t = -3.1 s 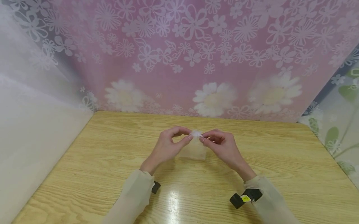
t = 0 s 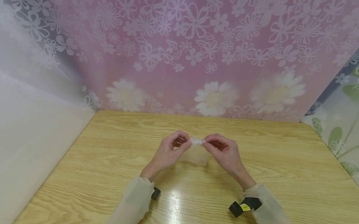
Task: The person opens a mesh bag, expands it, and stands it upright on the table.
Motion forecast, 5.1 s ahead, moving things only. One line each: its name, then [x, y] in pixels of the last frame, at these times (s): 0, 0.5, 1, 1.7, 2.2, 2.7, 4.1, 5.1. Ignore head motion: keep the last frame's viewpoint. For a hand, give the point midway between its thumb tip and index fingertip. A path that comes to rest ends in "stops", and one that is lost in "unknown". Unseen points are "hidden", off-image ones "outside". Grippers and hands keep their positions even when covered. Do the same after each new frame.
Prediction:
white sheer mesh drawstring bag: [195, 152] [195, 152] [194, 152] [192, 156] [193, 154] [193, 153] [195, 158] [196, 167]
left hand: [195, 142] [193, 143] [191, 143] [191, 141] [191, 141] [189, 141] [189, 138] [193, 153]
right hand: [207, 143] [209, 143] [210, 143] [210, 144] [210, 143] [211, 142] [212, 140] [207, 151]

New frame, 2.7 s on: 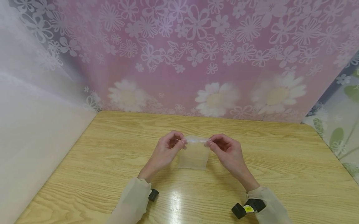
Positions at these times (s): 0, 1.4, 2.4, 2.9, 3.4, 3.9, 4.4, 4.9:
white sheer mesh drawstring bag: [194, 153] [195, 158] [197, 167] [196, 174] [196, 175] [196, 175] [196, 178] [195, 179]
left hand: [190, 141] [190, 138] [194, 153] [193, 158] [191, 159] [190, 160] [190, 162] [189, 163]
right hand: [212, 142] [212, 140] [208, 151] [208, 157] [210, 159] [210, 160] [211, 162] [211, 163]

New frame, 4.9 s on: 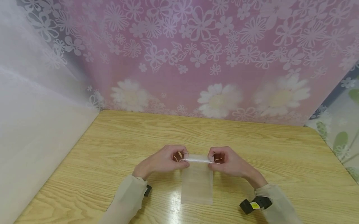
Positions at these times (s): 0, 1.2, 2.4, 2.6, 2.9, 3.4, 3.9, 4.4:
white sheer mesh drawstring bag: [197, 180] [197, 163] [197, 157] [197, 154] [200, 151] [202, 155] [203, 154] [201, 150]
left hand: [191, 163] [191, 140] [191, 134] [191, 134] [192, 143] [192, 155] [193, 155] [191, 148]
right hand: [213, 164] [213, 143] [211, 157] [212, 155] [215, 152] [217, 146] stops

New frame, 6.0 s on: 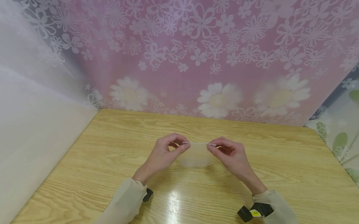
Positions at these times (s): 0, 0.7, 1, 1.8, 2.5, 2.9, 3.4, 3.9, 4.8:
white sheer mesh drawstring bag: [197, 155] [195, 156] [194, 160] [193, 162] [193, 163] [194, 161] [194, 161] [193, 159] [193, 156]
right hand: [212, 148] [210, 146] [208, 149] [205, 151] [204, 152] [203, 152] [202, 151] [209, 143] [202, 147]

